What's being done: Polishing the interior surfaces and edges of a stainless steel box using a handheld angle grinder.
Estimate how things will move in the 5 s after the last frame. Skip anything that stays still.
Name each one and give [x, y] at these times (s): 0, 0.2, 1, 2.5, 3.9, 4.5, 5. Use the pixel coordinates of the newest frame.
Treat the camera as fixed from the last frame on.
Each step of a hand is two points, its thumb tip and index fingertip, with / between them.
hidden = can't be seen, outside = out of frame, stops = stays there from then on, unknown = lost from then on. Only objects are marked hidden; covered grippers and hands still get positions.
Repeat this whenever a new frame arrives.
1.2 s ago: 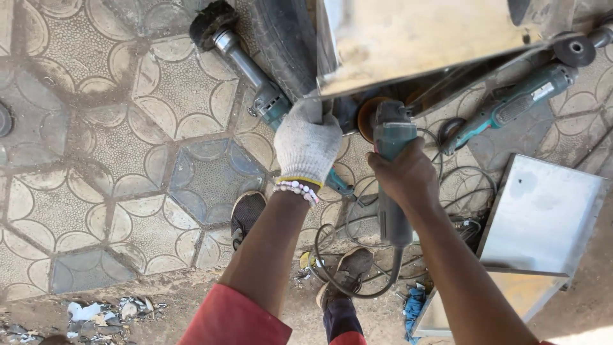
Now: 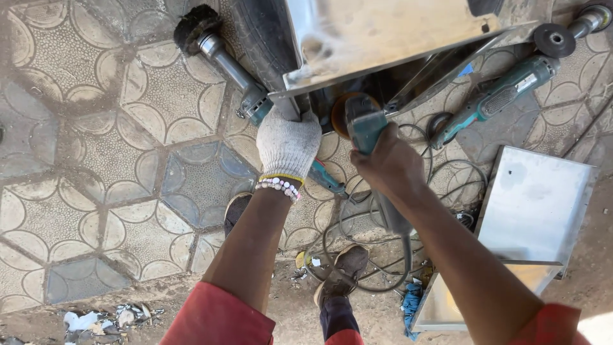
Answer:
teal and grey angle grinder with orange disc: [376, 158] [367, 146] [374, 142] [364, 113] [402, 134] [377, 113] [383, 141]
large stainless steel box: [388, 50] [377, 52] [378, 46] [373, 29] [388, 25] [389, 23] [381, 25]
left hand: [307, 109]/[300, 112] [310, 104]/[297, 107] [311, 99]/[303, 100] [305, 101]/[313, 100] [312, 101]/[312, 86] [307, 103]/[309, 99] [302, 104]/[308, 100]
right hand: [351, 153]/[383, 140] [346, 143]/[372, 124] [349, 145]/[377, 124] [331, 101]/[363, 75] [352, 138]/[389, 104] [332, 112]/[356, 82] [352, 140]/[363, 97]

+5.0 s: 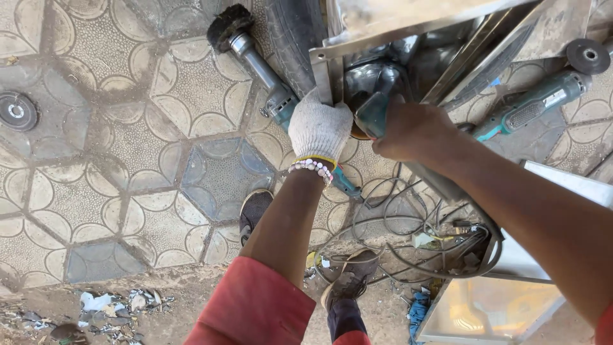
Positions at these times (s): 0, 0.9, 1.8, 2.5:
teal and grey angle grinder with orange disc: [412, 149] [418, 129] [417, 151] [416, 176]
large stainless steel box: [421, 34] [434, 32] [434, 37] [422, 32]
left hand: [334, 108]/[340, 105] [355, 99]/[349, 86] [348, 103]/[343, 97] [339, 108]/[345, 109]
right hand: [381, 147]/[394, 104] [364, 121]/[405, 107] [381, 147]/[420, 132] [386, 167]/[412, 147]

